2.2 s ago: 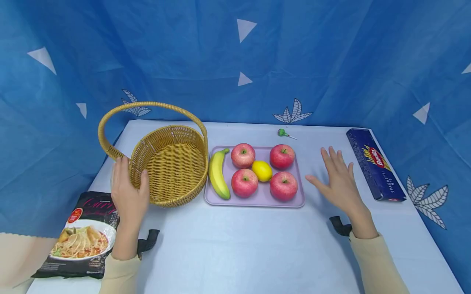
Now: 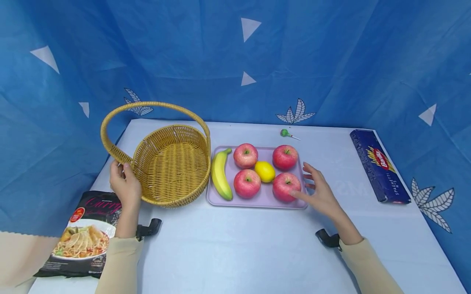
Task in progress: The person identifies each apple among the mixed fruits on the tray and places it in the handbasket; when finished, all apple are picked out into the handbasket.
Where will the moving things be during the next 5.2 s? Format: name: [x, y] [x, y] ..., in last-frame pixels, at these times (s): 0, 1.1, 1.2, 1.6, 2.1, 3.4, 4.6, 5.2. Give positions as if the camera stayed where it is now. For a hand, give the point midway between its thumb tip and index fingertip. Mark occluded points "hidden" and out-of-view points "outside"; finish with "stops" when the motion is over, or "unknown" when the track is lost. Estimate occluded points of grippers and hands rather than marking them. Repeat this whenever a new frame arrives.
red apple: [286, 187] [287, 187] [287, 187] [288, 184] [268, 171] [170, 151] stops
right hand: [299, 178] [288, 186] [288, 185] [289, 182] [269, 169] [167, 149] [165, 150] [169, 150]

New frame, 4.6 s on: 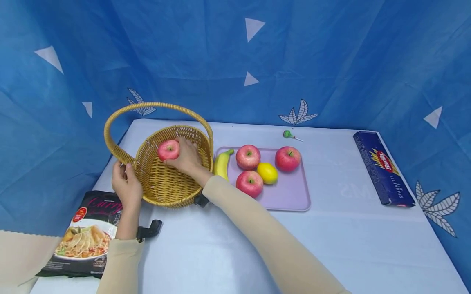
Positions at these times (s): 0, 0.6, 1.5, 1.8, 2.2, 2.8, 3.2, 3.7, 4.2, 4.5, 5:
right hand: [167, 151] [171, 150] [169, 148] [167, 150] [167, 158] [190, 177] [223, 177] [271, 153] [301, 139] [303, 140] [300, 144]

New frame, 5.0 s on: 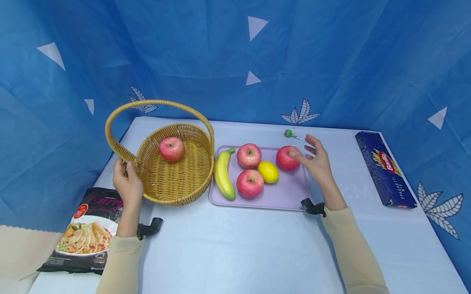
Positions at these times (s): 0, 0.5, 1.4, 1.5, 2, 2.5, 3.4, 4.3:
red apple: [288, 158] [288, 158] [289, 159] [289, 159] [288, 159] [290, 158] [266, 150] [187, 163]

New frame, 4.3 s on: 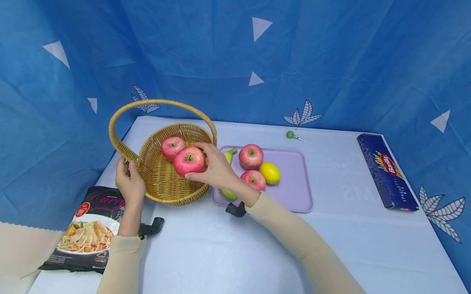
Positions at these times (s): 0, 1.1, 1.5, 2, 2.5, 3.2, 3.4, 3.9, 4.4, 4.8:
red apple: [190, 163] [172, 161] [168, 163] [164, 164] stops
right hand: [188, 160] [169, 159] [164, 162] [161, 164] [160, 163] [160, 162] [160, 162] [169, 170] [207, 174] [246, 169]

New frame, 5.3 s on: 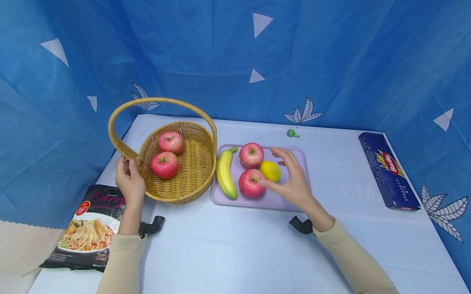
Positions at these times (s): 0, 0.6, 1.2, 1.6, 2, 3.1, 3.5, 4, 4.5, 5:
red apple: [252, 184] [252, 184] [252, 184] [252, 184] [253, 185] [253, 184] [253, 182] [241, 174] [208, 165] [188, 158]
right hand: [265, 166] [260, 170] [255, 175] [252, 179] [251, 183] [252, 184] [252, 182] [240, 174] [207, 164] [186, 155]

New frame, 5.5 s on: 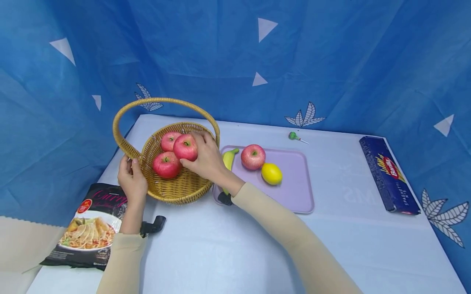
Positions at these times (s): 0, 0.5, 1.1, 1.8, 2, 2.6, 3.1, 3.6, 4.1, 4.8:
red apple: [186, 148] [186, 142] [189, 139] [191, 139] [191, 141] [192, 145] [191, 145] [190, 146] [195, 147] [195, 147]
right hand: [184, 146] [184, 140] [187, 137] [189, 138] [190, 138] [191, 144] [191, 144] [186, 142] [181, 157] [207, 166]

